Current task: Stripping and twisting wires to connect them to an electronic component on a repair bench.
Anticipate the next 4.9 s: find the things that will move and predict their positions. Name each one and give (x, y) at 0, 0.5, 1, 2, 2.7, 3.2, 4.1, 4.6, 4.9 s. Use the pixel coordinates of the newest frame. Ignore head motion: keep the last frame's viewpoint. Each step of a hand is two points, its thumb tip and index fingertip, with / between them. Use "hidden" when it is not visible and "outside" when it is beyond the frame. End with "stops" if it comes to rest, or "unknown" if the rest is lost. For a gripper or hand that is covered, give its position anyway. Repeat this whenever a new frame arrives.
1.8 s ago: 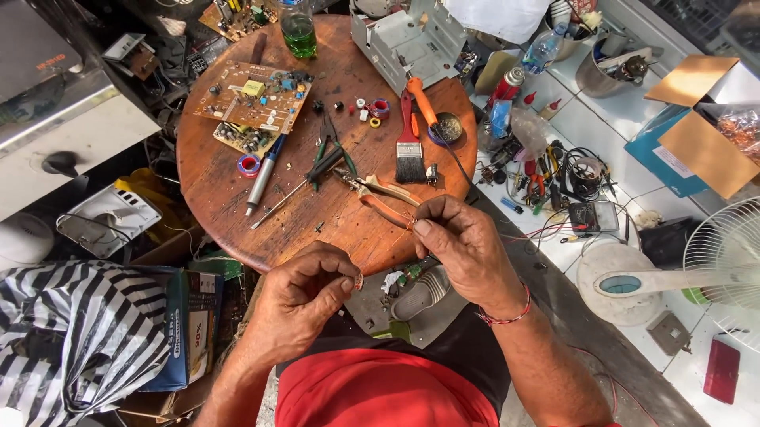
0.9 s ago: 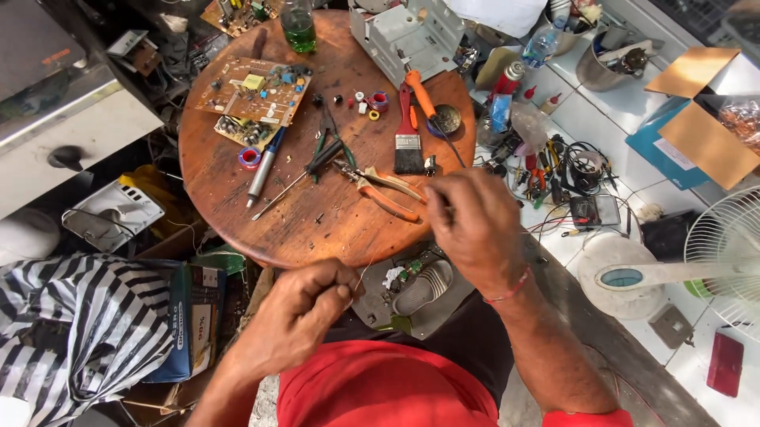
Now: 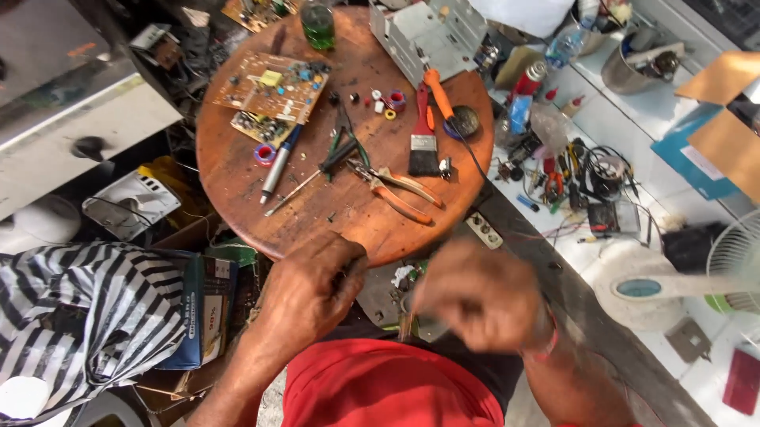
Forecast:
thin copper wire bundle: (406, 325) (389, 329) (374, 332) hidden (376, 261) (397, 238) (404, 233) (394, 255) (371, 270)
left hand: (364, 265)/(361, 258) (390, 307)/(387, 304) (359, 266)/(360, 257) (368, 294)/(369, 290) (370, 276)/(372, 276) (372, 286)/(351, 260) (369, 282)/(365, 281) (355, 273)/(358, 264) (350, 285)/(353, 270)
right hand: (429, 298)/(417, 299) (413, 233)/(415, 226) (387, 327)/(388, 322) (392, 277)/(395, 262) (386, 275)/(369, 255) (397, 243)/(393, 236) (407, 236)/(401, 230) (390, 256)/(388, 248) (385, 272)/(373, 270)

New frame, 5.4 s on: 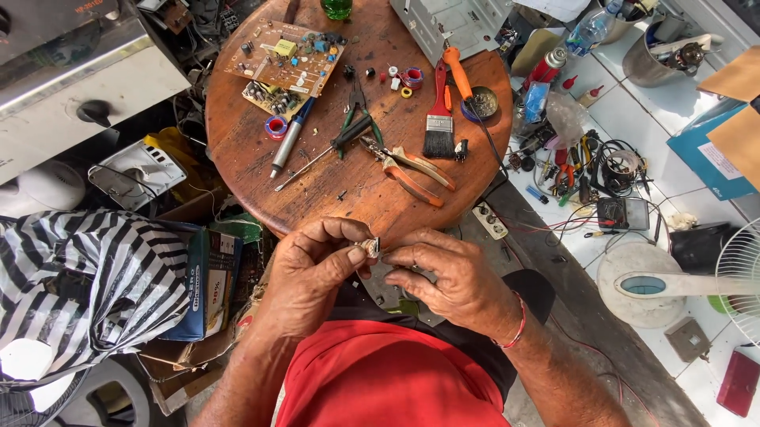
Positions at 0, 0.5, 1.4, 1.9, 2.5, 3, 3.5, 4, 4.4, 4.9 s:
small white coil bobbin: (369, 248) (366, 230) (350, 228) (370, 225) (365, 248) (385, 277) (320, 198) (345, 224) (334, 214) (333, 213)
thin copper wire bundle: (389, 256) (382, 247) (392, 242) (398, 239) (401, 218) (438, 214) (392, 301) (424, 143) (455, 147) (468, 162)
left hand: (366, 248)/(367, 237) (364, 242)/(358, 226) (345, 242)/(336, 229) (363, 235)/(366, 224) (369, 260)/(360, 240) (383, 284)/(389, 277) (318, 211)/(311, 206) (358, 237)/(355, 214) (335, 222)/(339, 202) (340, 215)/(337, 205)
right hand: (387, 271)/(381, 264) (391, 257)/(379, 252) (403, 240)/(394, 232) (398, 247)/(399, 226) (410, 218)/(399, 220) (441, 207)/(449, 204) (437, 335)/(422, 319) (435, 157)/(437, 140) (464, 161)/(471, 144) (477, 174)/(491, 156)

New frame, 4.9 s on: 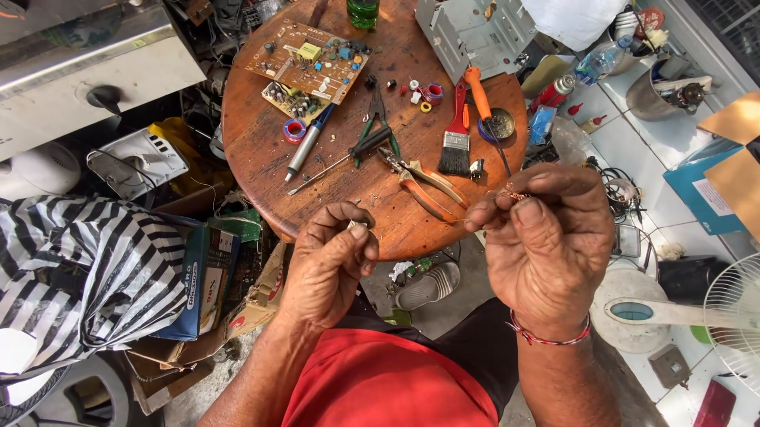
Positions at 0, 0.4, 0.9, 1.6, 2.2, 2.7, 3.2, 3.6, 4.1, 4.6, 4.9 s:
small white coil bobbin: (356, 227) (361, 240) (368, 259) (429, 255) (346, 247) (368, 245) (386, 243) (397, 253) (389, 251) stops
thin copper wire bundle: (512, 193) (545, 193) (629, 180) (543, 184) (448, 221) (418, 223) (403, 234) (433, 245) (414, 253) (446, 249) (473, 247)
left hand: (364, 230)/(360, 219) (359, 234)/(360, 227) (361, 242)/(385, 258) (421, 250)/(428, 238) (359, 254)/(359, 237) (414, 250)/(414, 225) (397, 262)/(404, 235) (406, 261)/(402, 243) (383, 255)/(393, 234) (371, 243)/(393, 232) (380, 239)/(395, 230)
right hand: (520, 206)/(536, 190) (556, 203)/(571, 190) (631, 194)/(649, 175) (553, 194)/(564, 176) (460, 222)/(452, 216) (431, 226)/(426, 213) (413, 244)/(405, 230) (439, 245)/(433, 243) (428, 256)/(412, 259) (458, 250)/(460, 240) (485, 247)/(490, 240)

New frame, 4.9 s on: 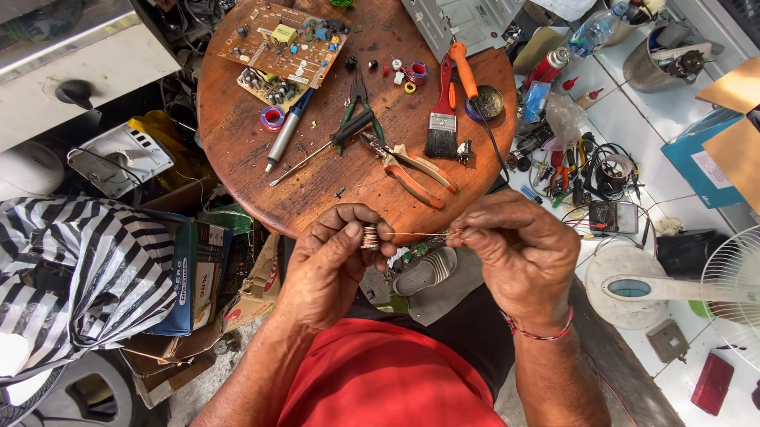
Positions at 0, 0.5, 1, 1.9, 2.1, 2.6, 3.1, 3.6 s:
small white coil bobbin: (369, 237) (367, 238) (376, 256) (376, 254) (376, 254) (376, 245) (355, 258) hidden
thin copper wire bundle: (451, 234) (458, 240) (478, 235) (525, 224) (537, 227) (592, 220) (618, 212) (656, 177)
left hand: (359, 228)/(375, 218) (361, 228)/(369, 218) (374, 243)/(383, 223) (386, 248)/(387, 234) (369, 245)/(384, 230) (377, 243)/(380, 233) (369, 230)/(362, 244) (388, 250)/(386, 258)
right hand: (464, 233)/(469, 225) (472, 245)/(481, 228) (493, 240)/(506, 220) (537, 226)/(560, 201) (549, 225)/(570, 208) (599, 221)/(624, 196) (624, 211)/(654, 185) (667, 180)/(686, 157)

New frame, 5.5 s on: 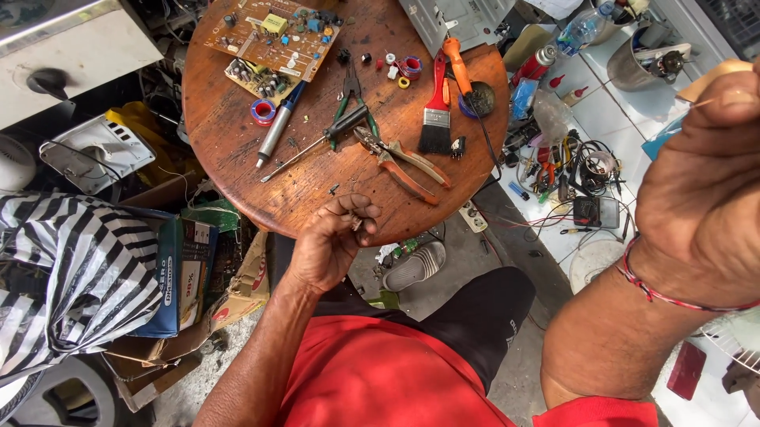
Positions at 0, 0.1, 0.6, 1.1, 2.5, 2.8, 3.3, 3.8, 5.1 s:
small white coil bobbin: (355, 223) (353, 221) (399, 214) stops
thin copper wire bundle: (701, 103) (716, 90) (421, 6) (404, 96) (354, 135) (384, 147) (392, 145) (390, 169) (378, 175)
left hand: (349, 221)/(364, 205) (346, 227)/(366, 204) (371, 162)/(393, 153) (390, 115)/(398, 105) (323, 115)/(337, 113) (367, 137)/(375, 140) (389, 155)/(393, 155) (388, 173)/(386, 178) (353, 162)/(363, 168)
right hand: outside outside outside (429, 89)/(433, 78) (385, 163)/(384, 157) (398, 152)/(394, 150) (401, 136)/(399, 134) (403, 172)/(379, 150) (403, 173)/(397, 173)

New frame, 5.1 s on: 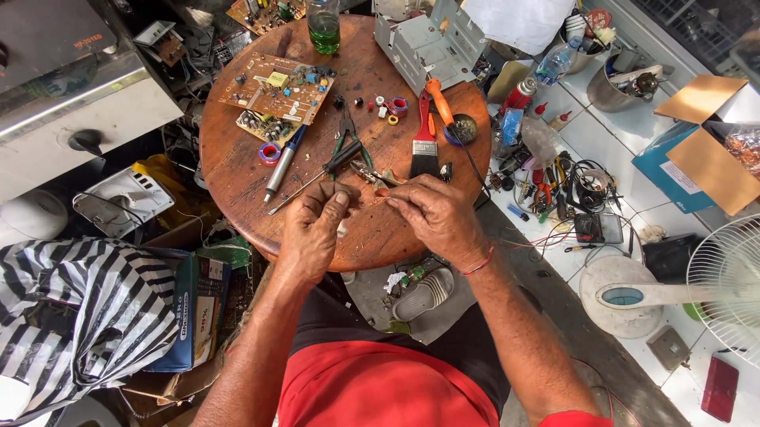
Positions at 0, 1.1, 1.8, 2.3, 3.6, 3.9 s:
small white coil bobbin: (342, 230) hidden hidden hidden (371, 238) (385, 228)
thin copper wire bundle: (369, 199) (352, 187) (334, 180) (373, 204) (377, 208) (385, 200)
left hand: (347, 190)/(357, 195) (355, 187)/(345, 181) (332, 187)/(326, 182) (370, 212)/(370, 207) (371, 222)/(370, 196) (389, 246)/(390, 214)
right hand: (391, 196)/(386, 196) (358, 205)/(364, 191) (354, 217)/(351, 214) (370, 203)/(369, 198) (388, 220)/(375, 212) (399, 203)/(390, 197)

